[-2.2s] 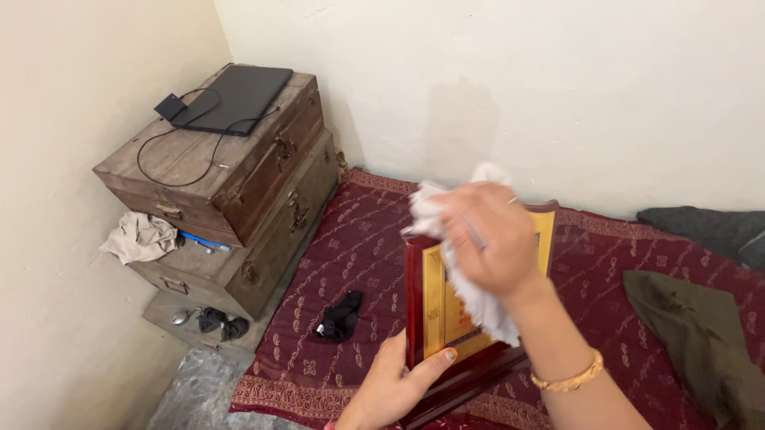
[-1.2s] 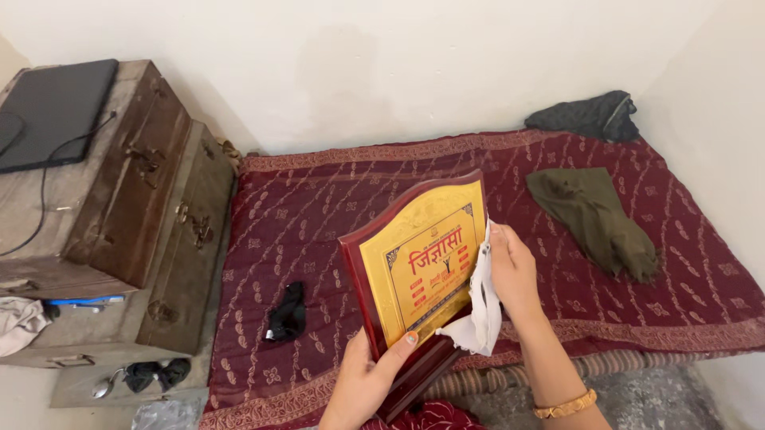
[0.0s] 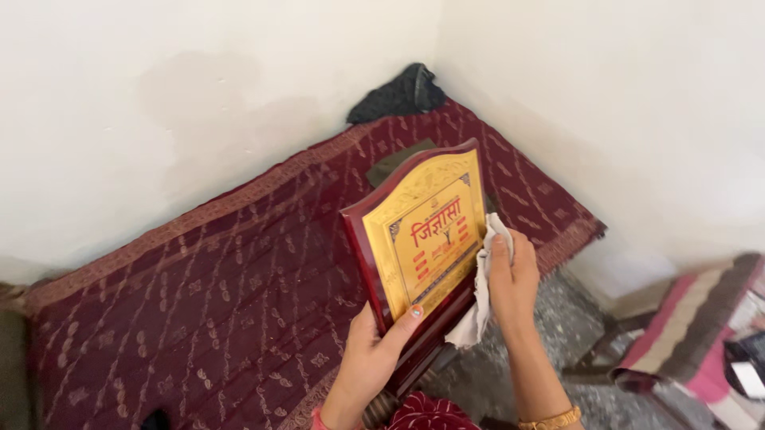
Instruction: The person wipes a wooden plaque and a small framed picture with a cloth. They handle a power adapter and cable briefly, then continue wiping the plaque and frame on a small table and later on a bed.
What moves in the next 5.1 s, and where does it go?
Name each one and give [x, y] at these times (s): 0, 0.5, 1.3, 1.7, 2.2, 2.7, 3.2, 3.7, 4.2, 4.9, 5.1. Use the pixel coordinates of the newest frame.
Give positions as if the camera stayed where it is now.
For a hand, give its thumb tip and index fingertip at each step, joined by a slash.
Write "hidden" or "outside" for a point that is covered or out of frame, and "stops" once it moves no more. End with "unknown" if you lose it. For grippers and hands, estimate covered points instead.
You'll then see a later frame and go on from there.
wooden plaque with gold face: [428, 248] [408, 231] [381, 250] [294, 347] outside outside outside outside outside outside outside
off-white wiping cloth: [484, 281] [473, 247] [430, 249] [312, 313] outside outside outside hidden hidden hidden outside
left hand: [414, 311]/[415, 292] [412, 290]/[405, 269] [392, 310]/[394, 278] [327, 388]/[331, 349] outside outside outside outside outside outside outside
right hand: [500, 239]/[499, 228] [469, 178]/[459, 183] [409, 209]/[410, 177] [312, 316]/[264, 297] outside outside unknown

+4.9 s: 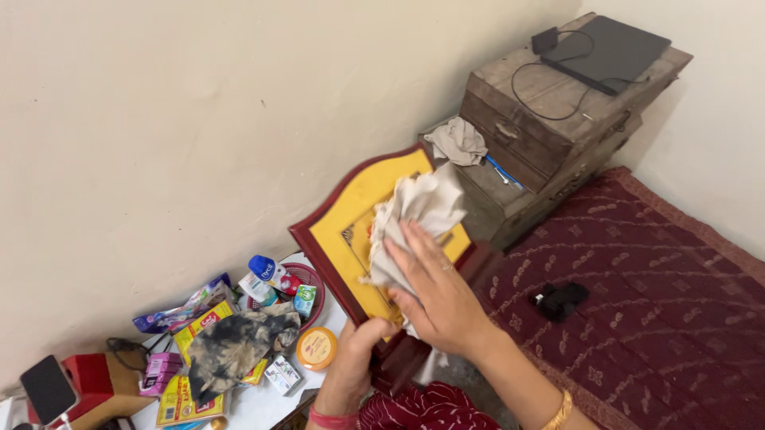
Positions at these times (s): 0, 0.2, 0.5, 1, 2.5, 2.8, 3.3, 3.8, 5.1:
wooden plaque with gold face: [371, 251] [390, 236] [456, 229] [541, 235] outside outside outside outside hidden
off-white wiping cloth: [412, 221] [432, 257] [541, 224] [592, 297] outside outside outside outside hidden
left hand: [389, 324]/[397, 300] [395, 306]/[407, 288] [452, 299]/[461, 276] [523, 312]/[531, 292] outside outside outside outside unknown
right hand: [398, 289]/[395, 241] [423, 325]/[420, 296] [530, 282]/[533, 264] [557, 357]/[560, 335] outside outside outside unknown

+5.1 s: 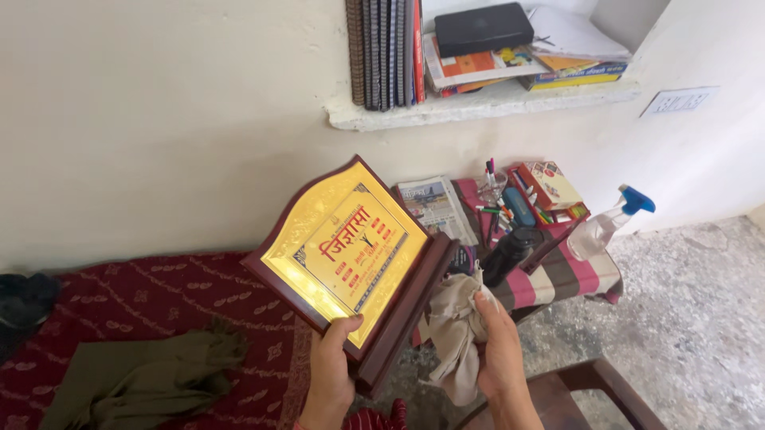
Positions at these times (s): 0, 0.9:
wooden plaque with gold face: [353, 263] [404, 122]
off-white wiping cloth: [454, 332] [516, 161]
left hand: [353, 317]/[352, 301] [370, 136]/[372, 137]
right hand: [482, 296]/[464, 286] [515, 145]/[531, 128]

